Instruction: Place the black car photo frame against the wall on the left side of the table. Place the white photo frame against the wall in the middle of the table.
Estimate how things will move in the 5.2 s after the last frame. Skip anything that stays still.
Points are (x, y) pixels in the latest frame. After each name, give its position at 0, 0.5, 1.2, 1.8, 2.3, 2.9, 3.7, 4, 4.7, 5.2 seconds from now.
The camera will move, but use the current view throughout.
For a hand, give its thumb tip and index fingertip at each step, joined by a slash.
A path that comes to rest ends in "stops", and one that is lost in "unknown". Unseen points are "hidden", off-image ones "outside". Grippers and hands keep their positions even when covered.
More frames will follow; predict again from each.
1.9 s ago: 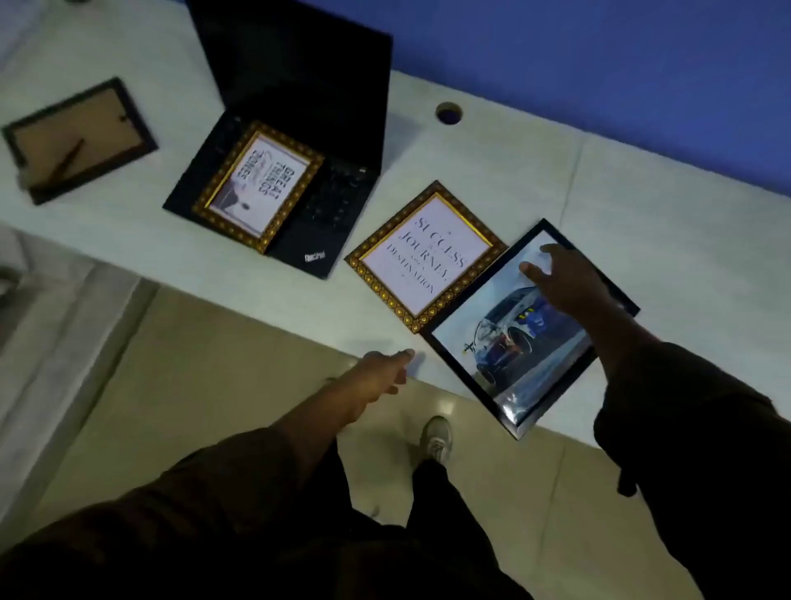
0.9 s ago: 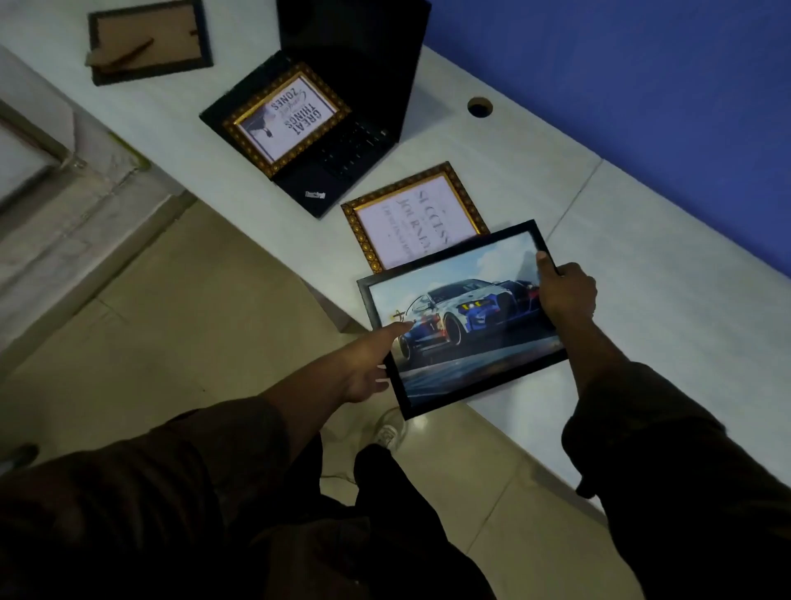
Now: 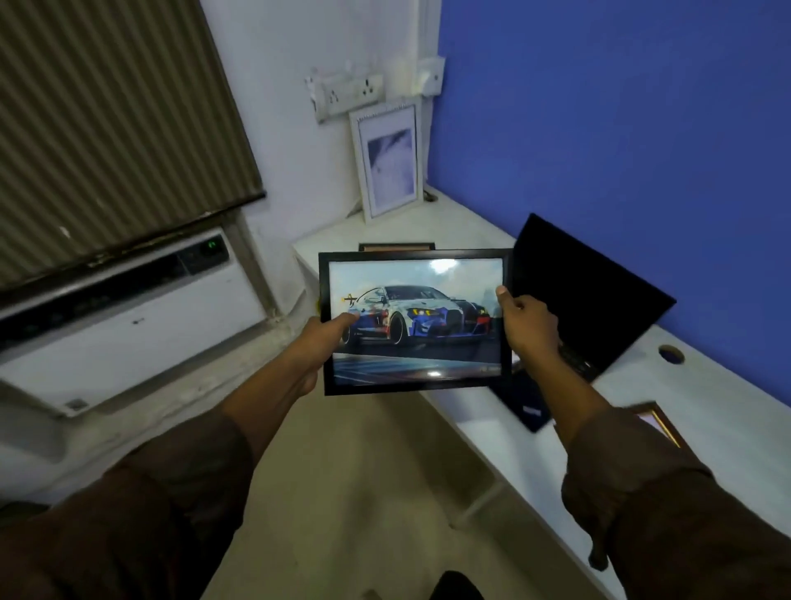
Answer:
black car photo frame: (417, 322) (388, 214) (441, 149) (487, 163) (498, 189) (502, 194) stops
white patterned photo frame: (389, 161) (389, 161) (389, 161) (389, 161) (389, 161) (389, 161) (389, 161) (389, 161) (392, 165) (410, 157)
left hand: (361, 308)/(349, 319) (338, 206)/(338, 211) (393, 135)/(391, 139) (452, 145)/(452, 156) (468, 167)/(465, 180) (475, 174)/(473, 181) (428, 152)/(426, 168) (377, 163)/(378, 182) (367, 185)/(359, 190) (367, 147)/(369, 150)
right hand: (503, 286)/(505, 310) (465, 185)/(465, 218) (499, 138)/(502, 165) (533, 161)/(544, 181) (535, 195)/(549, 210) (535, 198)/(550, 214) (482, 157)/(500, 159) (427, 150)/(443, 149) (417, 146)/(418, 149) (437, 157)/(440, 157)

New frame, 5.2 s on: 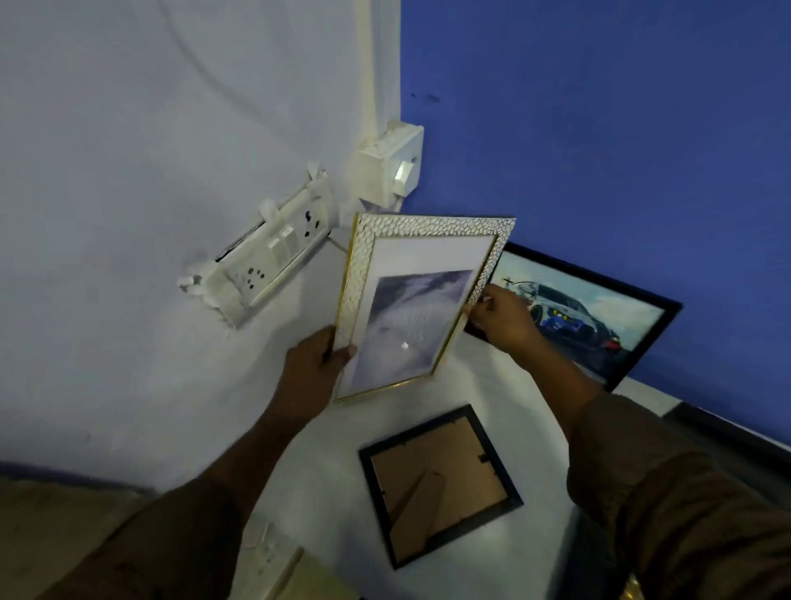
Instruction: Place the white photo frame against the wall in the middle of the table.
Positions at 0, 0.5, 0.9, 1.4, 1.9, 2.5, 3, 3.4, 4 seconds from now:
white patterned photo frame: (414, 309) (460, 481) outside outside hidden outside outside outside outside
left hand: (351, 345)/(351, 342) (446, 447)/(433, 435) outside/(610, 594) unknown
right hand: (468, 310)/(470, 306) (630, 393)/(629, 373) outside outside unknown

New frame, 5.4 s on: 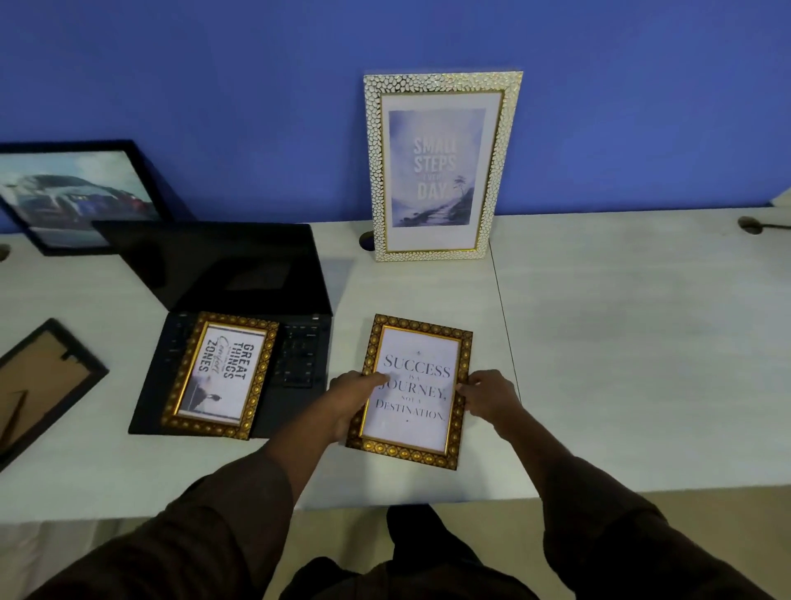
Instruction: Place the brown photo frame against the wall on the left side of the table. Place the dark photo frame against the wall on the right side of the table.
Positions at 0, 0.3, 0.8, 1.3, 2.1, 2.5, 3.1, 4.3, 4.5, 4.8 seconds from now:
brown-gold 'Success' photo frame: (412, 390) (358, 389) (144, 418) outside outside outside outside outside stops
dark 'Stay Focused' photo frame: (37, 390) (37, 390) (37, 390) (37, 390) (37, 390) (37, 390) (37, 390) (0, 397) outside outside
left hand: (389, 380)/(386, 388) (310, 406)/(311, 404) outside/(4, 506) outside outside outside outside outside outside outside
right hand: (459, 388)/(461, 400) (397, 388)/(398, 392) (152, 421)/(162, 417) outside outside outside outside (8, 346)/(26, 358) outside outside

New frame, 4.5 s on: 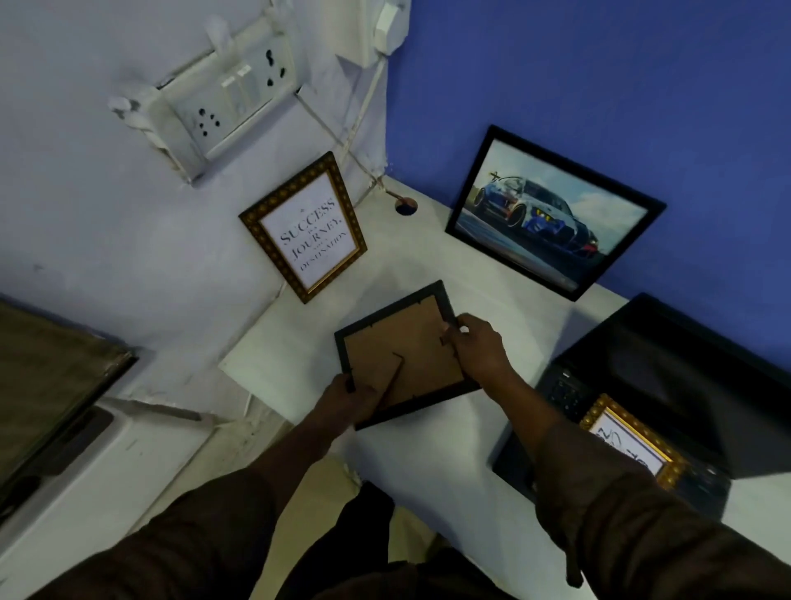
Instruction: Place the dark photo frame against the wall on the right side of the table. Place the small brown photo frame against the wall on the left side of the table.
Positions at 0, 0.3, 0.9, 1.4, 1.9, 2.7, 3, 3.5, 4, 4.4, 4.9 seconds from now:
dark 'Stay Focused' photo frame: (405, 354) (439, 354) (630, 458) outside outside outside outside outside stops
small brown-gold 'Great Things' photo frame: (630, 445) (630, 445) (630, 445) (630, 445) (630, 445) (630, 445) (630, 445) (630, 445) (630, 445) (630, 445) (610, 477)
left hand: (379, 388)/(361, 390) (424, 445)/(390, 386) (550, 521)/(562, 490) outside outside outside outside outside (720, 585)/(702, 584) (614, 539)/(608, 544) (606, 486)/(619, 510)
right hand: (445, 324)/(447, 340) (489, 327)/(490, 344) (788, 420)/(724, 444) outside outside outside outside outside outside outside/(725, 584) (664, 525)/(651, 518)

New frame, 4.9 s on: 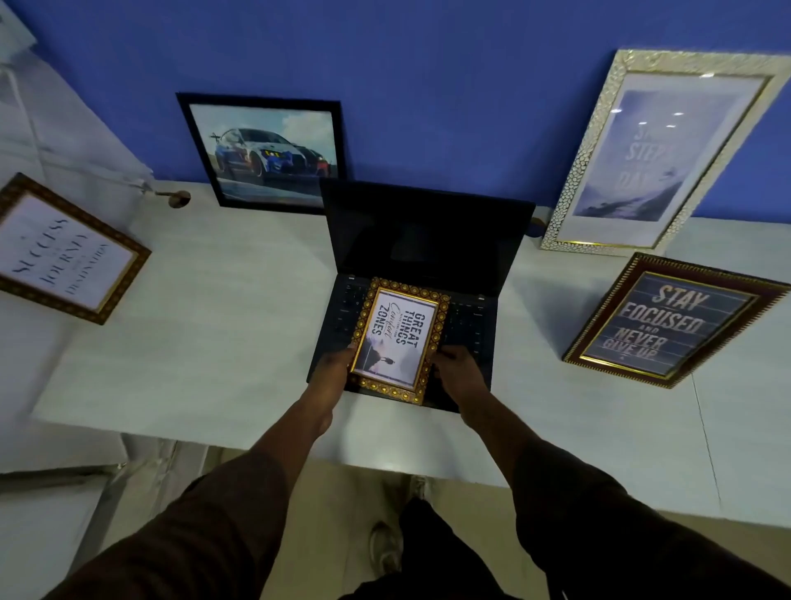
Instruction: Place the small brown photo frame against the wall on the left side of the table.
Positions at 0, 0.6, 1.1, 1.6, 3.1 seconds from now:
small brown-gold 'Great Things' photo frame: (397, 340) (378, 330) (261, 309) (189, 278) (215, 288)
left hand: (355, 342)/(372, 356) (326, 317)/(305, 324) (193, 285)/(202, 300) (81, 258)/(147, 264) (105, 270)/(154, 281)
right hand: (427, 353)/(431, 354) (412, 322)/(404, 318) (283, 259)/(280, 267) (195, 217)/(192, 234) (238, 217)/(239, 243)

